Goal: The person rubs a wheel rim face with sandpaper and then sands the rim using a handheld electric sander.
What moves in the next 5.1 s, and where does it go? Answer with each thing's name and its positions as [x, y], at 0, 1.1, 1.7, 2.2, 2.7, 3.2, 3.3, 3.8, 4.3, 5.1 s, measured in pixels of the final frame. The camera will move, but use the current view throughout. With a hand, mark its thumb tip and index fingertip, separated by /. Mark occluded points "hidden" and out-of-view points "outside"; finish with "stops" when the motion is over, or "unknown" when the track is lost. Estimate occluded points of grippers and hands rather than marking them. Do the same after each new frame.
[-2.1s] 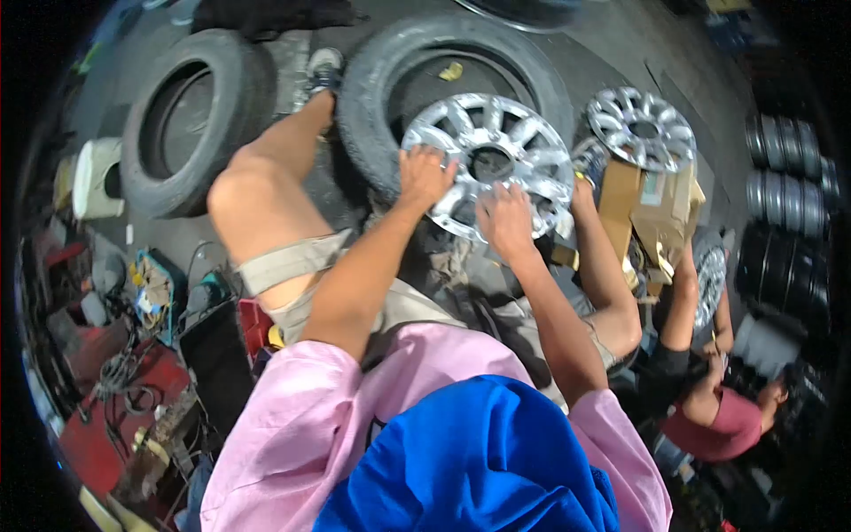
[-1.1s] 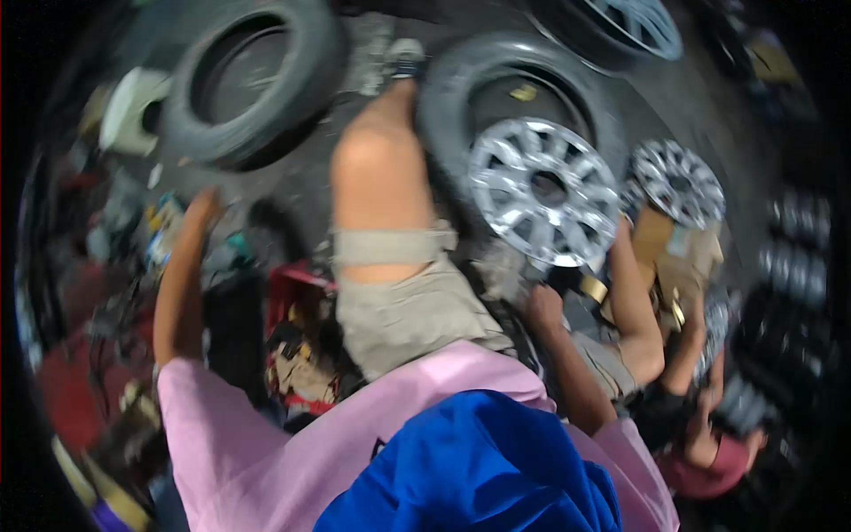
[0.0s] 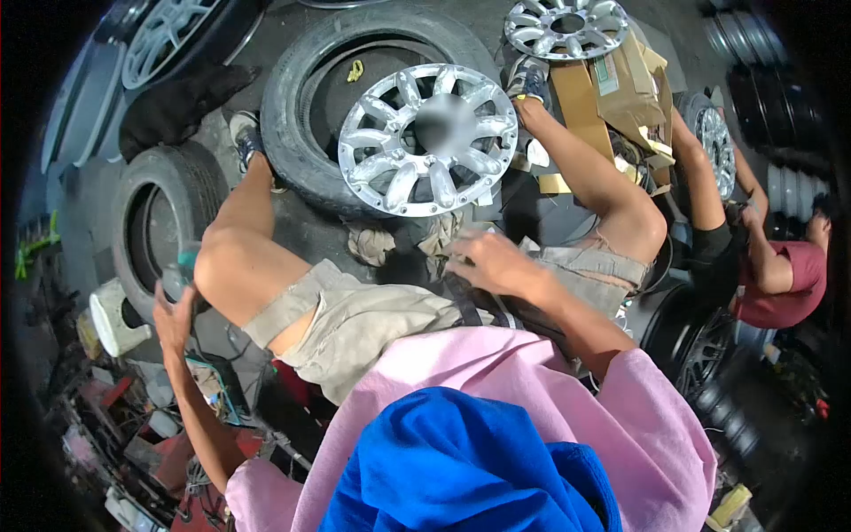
teal electric sander: [181, 271] [500, 201] [517, 190] [504, 191] stops
green spray bottle: hidden [249, 382] [249, 382] [249, 382] [249, 382] [249, 382] [249, 382] [247, 395] [269, 407] [269, 407]
left hand: [189, 286]/[158, 282] [526, 234]/[510, 196] [264, 269]/[267, 251] [294, 335]/[287, 325] [282, 338]/[278, 333] [273, 358]/[269, 348] [276, 356]/[272, 346] [266, 387]/[261, 380] [279, 414]/[270, 410] [208, 356]/[202, 358]
right hand: [454, 265]/[453, 250] [526, 191]/[532, 172] [522, 207]/[554, 179] [517, 206]/[549, 179] [514, 206]/[539, 184] [516, 203]/[544, 179] [514, 206]/[541, 181] [511, 206]/[533, 188] [513, 208]/[532, 190] [505, 213]/[543, 182]

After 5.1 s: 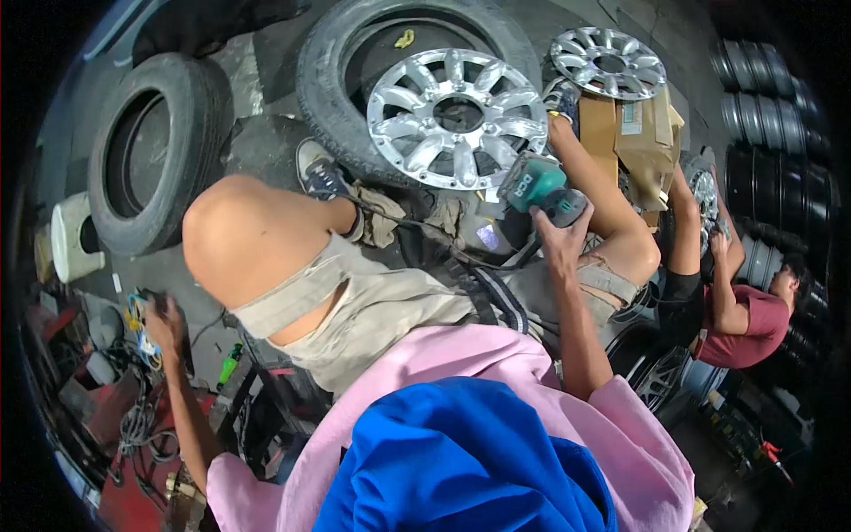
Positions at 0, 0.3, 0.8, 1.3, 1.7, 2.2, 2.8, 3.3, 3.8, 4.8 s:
teal electric sander: [541, 190] [546, 187] [558, 199] [538, 215] [512, 130] [544, 162] [541, 177] [558, 137] [551, 124] [515, 112]
silver wheel rim face: [456, 118] [456, 118] [456, 118] [456, 118] [458, 118] [455, 120] [452, 119] [441, 127] stops
left hand: [166, 297]/[159, 298] [427, 84]/[419, 69] [569, 200]/[557, 197] [558, 206]/[548, 205] [428, 90]/[416, 87] [428, 110]/[407, 120] [434, 118]/[409, 120] [430, 146]/[407, 145] stops
right hand: [535, 209]/[572, 192] [533, 210]/[576, 187] [537, 220]/[573, 191] [523, 224]/[560, 197] [512, 143]/[522, 94] [538, 178]/[564, 135] [537, 194]/[570, 163] [558, 133]/[588, 115] [554, 135]/[566, 95] [519, 114]/[533, 71]

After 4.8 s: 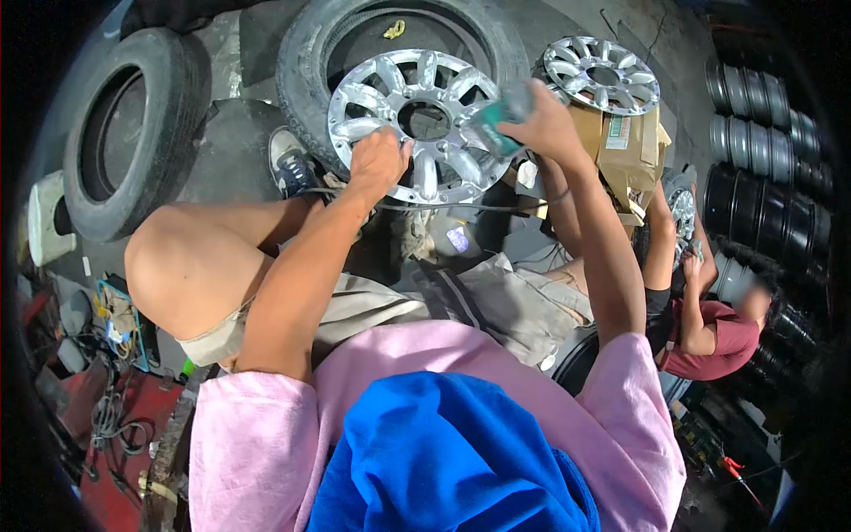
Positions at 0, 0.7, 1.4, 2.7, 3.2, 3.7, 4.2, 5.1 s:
teal electric sander: [500, 120] [527, 144] [514, 137] [527, 170] [532, 162] [526, 196] [483, 135] [473, 134]
left hand: [413, 144]/[388, 143] [413, 142]/[386, 143] [410, 143]/[387, 142] [411, 141]/[386, 140] [411, 143]/[385, 140] [410, 139]/[385, 137] [413, 140]/[385, 138] [403, 122]/[388, 144]
right hand: [505, 123]/[525, 80] [528, 170]/[537, 120] [518, 150]/[532, 104] [527, 183]/[552, 146] [528, 174]/[559, 138] [520, 202]/[560, 172] [478, 140]/[507, 96] [490, 154]/[467, 109]

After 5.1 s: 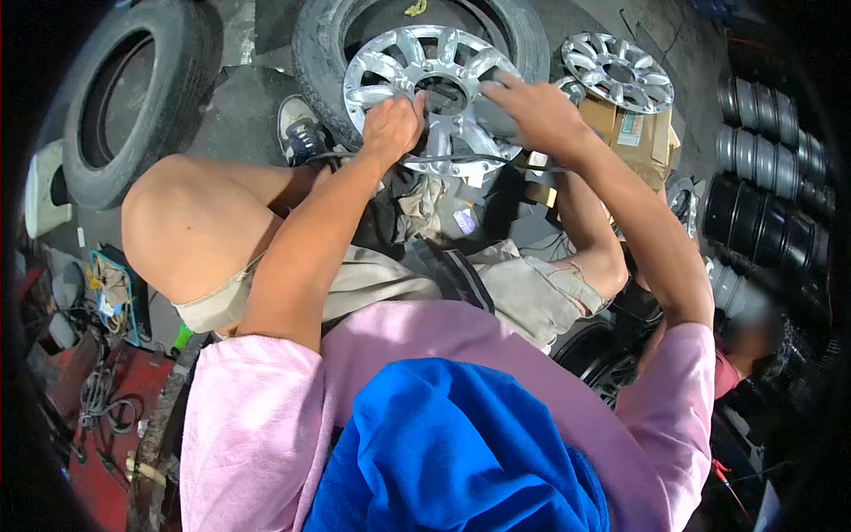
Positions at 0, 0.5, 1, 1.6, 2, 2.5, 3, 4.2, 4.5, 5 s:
teal electric sander: [495, 113] [471, 104] [498, 94] [484, 116] [490, 119] [526, 186] [529, 167] [530, 165] [494, 122] [493, 123]
right hand: [510, 135]/[491, 88] [481, 122]/[470, 74] [511, 111]/[499, 58] [499, 131]/[475, 81] [498, 140]/[489, 89] [516, 203]/[558, 175] [522, 184]/[564, 156] [531, 176]/[554, 130] [497, 119]/[517, 77] [494, 131]/[507, 88]

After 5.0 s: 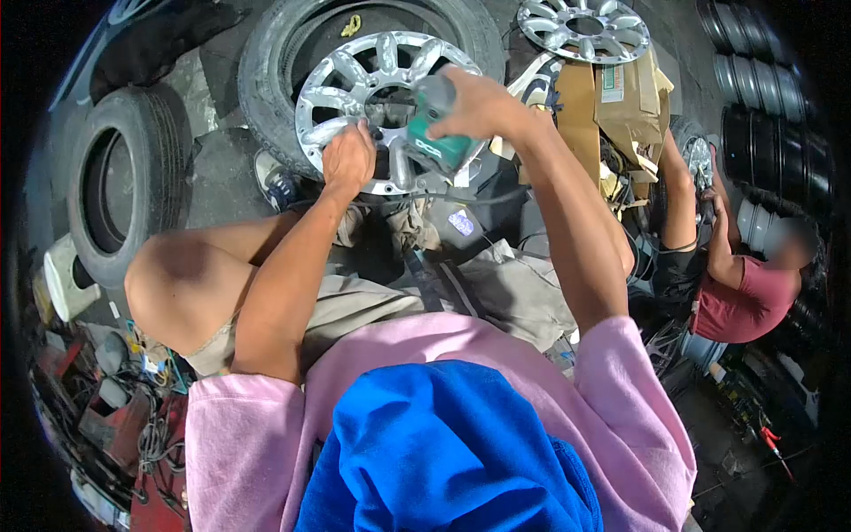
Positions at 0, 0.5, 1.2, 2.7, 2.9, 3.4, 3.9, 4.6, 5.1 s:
teal electric sander: [437, 126] [478, 161] [462, 161] [450, 146] [456, 151] [391, 130] [437, 130] [432, 90] [417, 103]
right hand: [438, 136]/[444, 85] [479, 189]/[505, 137] [468, 182]/[482, 131] [465, 172]/[461, 123] [483, 181]/[450, 139] [424, 136]/[403, 102] [443, 149]/[456, 93] [438, 105]/[438, 50] [421, 113]/[411, 58]

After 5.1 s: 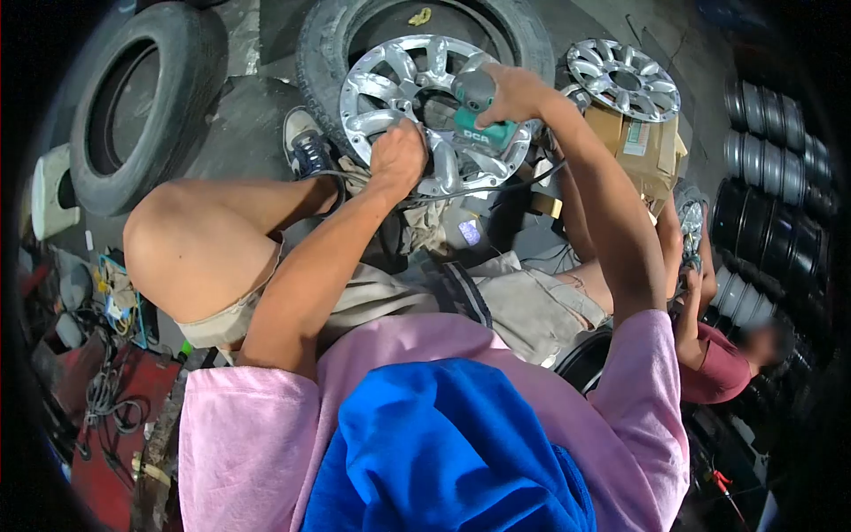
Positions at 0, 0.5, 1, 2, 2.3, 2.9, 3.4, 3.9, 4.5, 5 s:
teal electric sander: [480, 110] [538, 175] [537, 124] [513, 113] [491, 104] [546, 142] [541, 177] [556, 154] [490, 129] [508, 156]
silver wheel rim face: [435, 114] [438, 107] [436, 102] [433, 102] [433, 103] [435, 101] [435, 102] [461, 111] stops
left hand: [421, 126]/[407, 134] [419, 116]/[402, 124] [413, 111]/[396, 117] [413, 109]/[397, 115] [412, 108]/[396, 114] [413, 108]/[397, 113] [412, 113]/[392, 111] [546, 102]/[518, 88] [542, 72]/[497, 68] [562, 107]/[512, 96]
right hand: [483, 121]/[485, 67] [531, 192]/[568, 156] [537, 139]/[561, 105] [526, 134]/[529, 87] [502, 125]/[504, 80] [543, 155]/[570, 128] [535, 193]/[569, 164] [567, 167]/[570, 135] [502, 129]/[500, 104] [524, 160]/[521, 141]

